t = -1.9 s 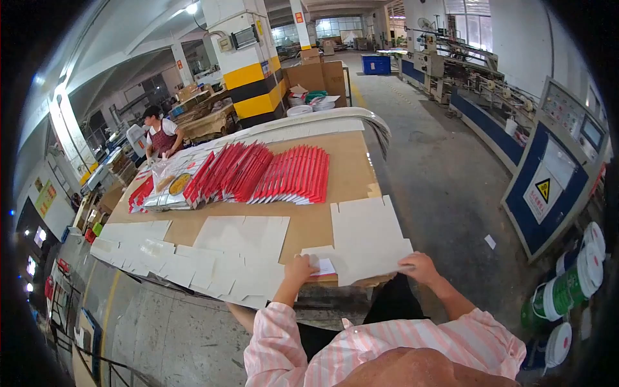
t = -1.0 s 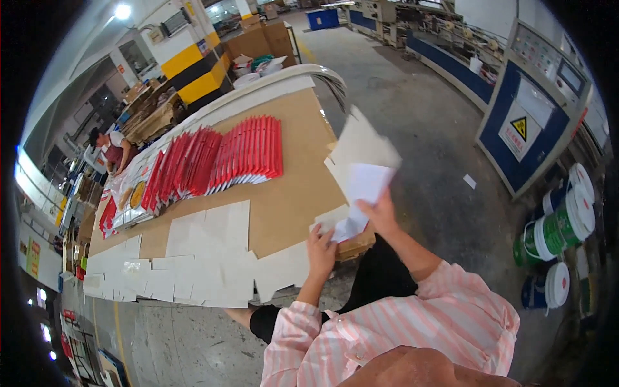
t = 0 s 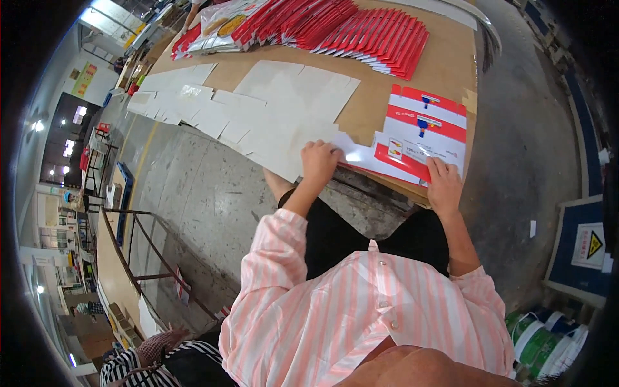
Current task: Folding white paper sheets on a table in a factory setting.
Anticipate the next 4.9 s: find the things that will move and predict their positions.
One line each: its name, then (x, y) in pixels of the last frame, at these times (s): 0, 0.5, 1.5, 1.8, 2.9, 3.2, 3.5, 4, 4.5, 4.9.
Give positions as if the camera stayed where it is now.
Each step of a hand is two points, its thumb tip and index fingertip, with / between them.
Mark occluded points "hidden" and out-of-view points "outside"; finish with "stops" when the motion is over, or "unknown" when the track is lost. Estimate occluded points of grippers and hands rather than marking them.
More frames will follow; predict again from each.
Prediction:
red and white carton blank: (411, 143) (409, 143) (410, 141) (412, 143) (403, 57) (414, 55) stops
red and white carton blank: (295, 121) (295, 121) (295, 121) (295, 121) (295, 121) (280, 110) (330, 124) (406, 153) (418, 145) (419, 149)
left hand: (340, 155)/(333, 151) (310, 147)/(307, 128) (372, 174)/(370, 158) (374, 155)/(380, 143) (285, 189)/(287, 160) (280, 163)/(282, 155) (348, 187)/(350, 178) (356, 166)/(349, 161) (401, 170)/(401, 162) (372, 162)/(375, 150)
right hand: (435, 177)/(431, 160) (437, 187)/(435, 165) (418, 192)/(426, 172) (415, 192)/(420, 174) (404, 67)/(411, 63) (429, 99)/(431, 93) (380, 184)/(375, 168) (463, 208)/(462, 202) (459, 187)/(471, 164) (483, 190)/(498, 186)

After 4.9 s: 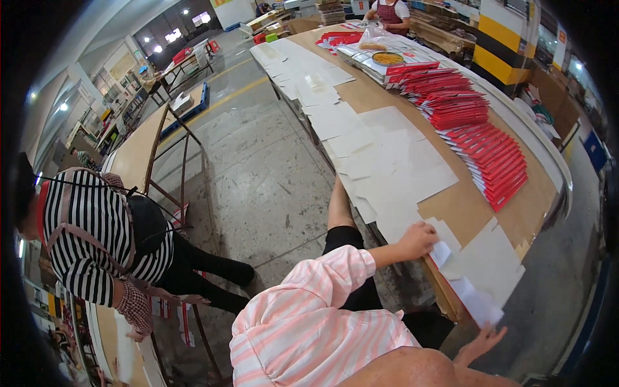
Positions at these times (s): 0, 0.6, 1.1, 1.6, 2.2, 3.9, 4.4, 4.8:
red and white carton blank: (469, 263) (481, 258) (471, 251) (473, 257) (475, 258) (528, 225) (515, 196) (515, 196)
red and white carton blank: (397, 179) (397, 179) (397, 179) (397, 179) (397, 179) (397, 179) (395, 167) (445, 202)
left hand: (428, 250)/(437, 242) (413, 281)/(425, 276) (408, 227)/(404, 210) (383, 217)/(396, 206) (402, 198)/(404, 208) (372, 222)/(387, 201) (370, 209)/(376, 201) (417, 258)/(416, 253)
right hand: (491, 323)/(503, 327) (467, 291)/(480, 277) (459, 291)/(468, 274) (459, 299)/(469, 281) (462, 298)/(475, 283) (526, 254)/(531, 246) (501, 230)/(506, 225) (438, 276)/(444, 261)

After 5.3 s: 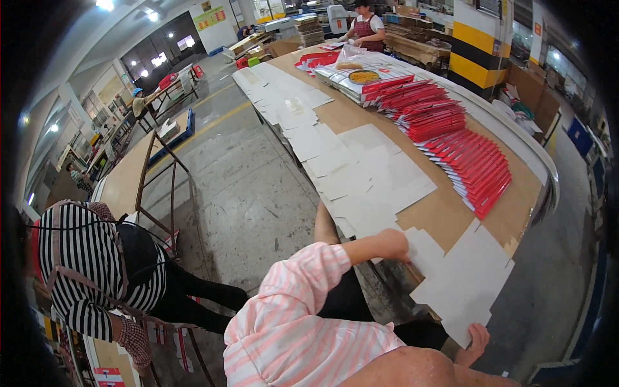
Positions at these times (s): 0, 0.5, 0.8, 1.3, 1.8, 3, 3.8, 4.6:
red and white carton blank: (455, 276) (460, 269) (458, 274) (454, 257) (449, 257) (460, 263) (458, 263) (466, 288)
left hand: (400, 259)/(397, 251) (438, 283)/(442, 273) (413, 259)/(420, 251) (411, 304)/(430, 293) (397, 236)/(396, 219) (372, 209)/(379, 217) (406, 270)/(412, 255) (426, 292)/(432, 285)
right hand: (467, 335)/(472, 329) (470, 311)/(488, 296) (482, 325)/(495, 322) (447, 295)/(454, 278) (449, 296)/(454, 279) (457, 305)/(466, 288) (438, 301)/(451, 285) (425, 317)/(423, 311)

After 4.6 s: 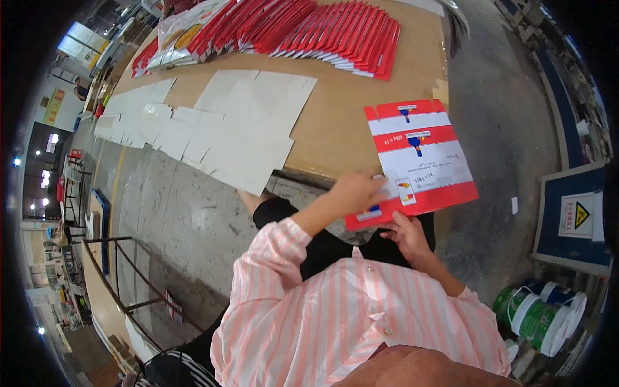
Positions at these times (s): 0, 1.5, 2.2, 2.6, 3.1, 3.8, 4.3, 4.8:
red and white carton blank: (418, 166) (394, 50) stops
red and white carton blank: (253, 131) (249, 134) (370, 158) (407, 148) (404, 142) (398, 141) (385, 144) (391, 148)
left hand: (378, 190)/(381, 178) (270, 176)/(267, 158) (324, 193)/(327, 169) (344, 159)/(336, 154) (368, 171)/(374, 156) (372, 206)/(380, 189) (311, 160)/(298, 151) (284, 182)/(288, 162)
right hand: (395, 215)/(390, 207) (399, 177)/(393, 167) (433, 194)/(433, 186) (444, 205)/(448, 191) (436, 180)/(457, 161) (415, 175)/(412, 155) (409, 178)/(403, 158) (417, 185)/(412, 164)

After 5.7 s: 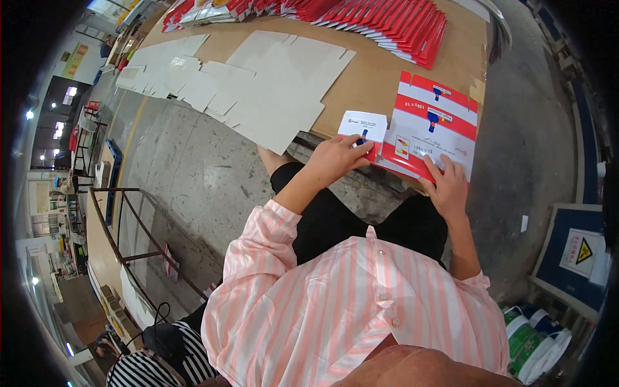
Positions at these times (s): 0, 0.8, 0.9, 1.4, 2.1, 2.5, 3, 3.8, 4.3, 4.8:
red and white carton blank: (422, 132) (446, 156) (455, 140) (469, 66) (441, 46) stops
red and white carton blank: (285, 95) (285, 95) (285, 95) (285, 95) (287, 66) (406, 136) (427, 140) (435, 142) (426, 130) (422, 130)
left hand: (369, 161)/(367, 143) (399, 178)/(405, 164) (378, 162)/(382, 144) (288, 154)/(290, 124) (289, 131)/(292, 118) (332, 155)/(339, 133) (391, 155)/(389, 149) (421, 181)/(435, 170) (399, 139)/(396, 117) (347, 144)/(344, 132)
right hand: (423, 179)/(430, 158) (420, 199)/(414, 192) (443, 198)/(440, 186) (483, 86)/(485, 79) (410, 140)/(411, 118) (460, 198)/(463, 185) (468, 185)/(479, 166) (454, 164)/(466, 146) (442, 169)/(444, 150) (438, 176)/(437, 154)

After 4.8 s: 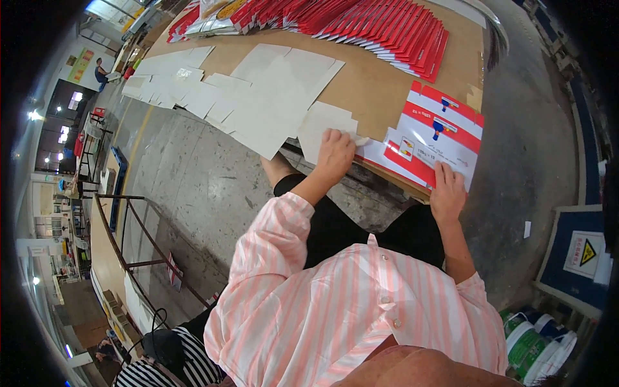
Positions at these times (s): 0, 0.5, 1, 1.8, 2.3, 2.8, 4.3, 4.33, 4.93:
red and white carton blank: (424, 140) (427, 143) (427, 143) (434, 150) (440, 146) (446, 62) (444, 57) stops
red and white carton blank: (276, 97) (276, 97) (276, 97) (276, 97) (276, 97) (276, 97) (432, 147) (435, 147) (460, 154)
left hand: (350, 156)/(347, 144) (320, 132)/(314, 124) (345, 138)/(343, 135) (388, 159)/(394, 146) (295, 152)/(290, 125) (275, 158)/(280, 132) (404, 171)/(402, 162) (409, 176)/(408, 166) (407, 167)/(416, 155)
right hand: (441, 186)/(439, 164) (444, 187)/(443, 165) (433, 188)/(439, 166) (407, 209)/(407, 196) (493, 185)/(491, 170) (449, 70)/(452, 65) (469, 193)/(482, 175) (469, 189)/(484, 171) (495, 180)/(510, 174)

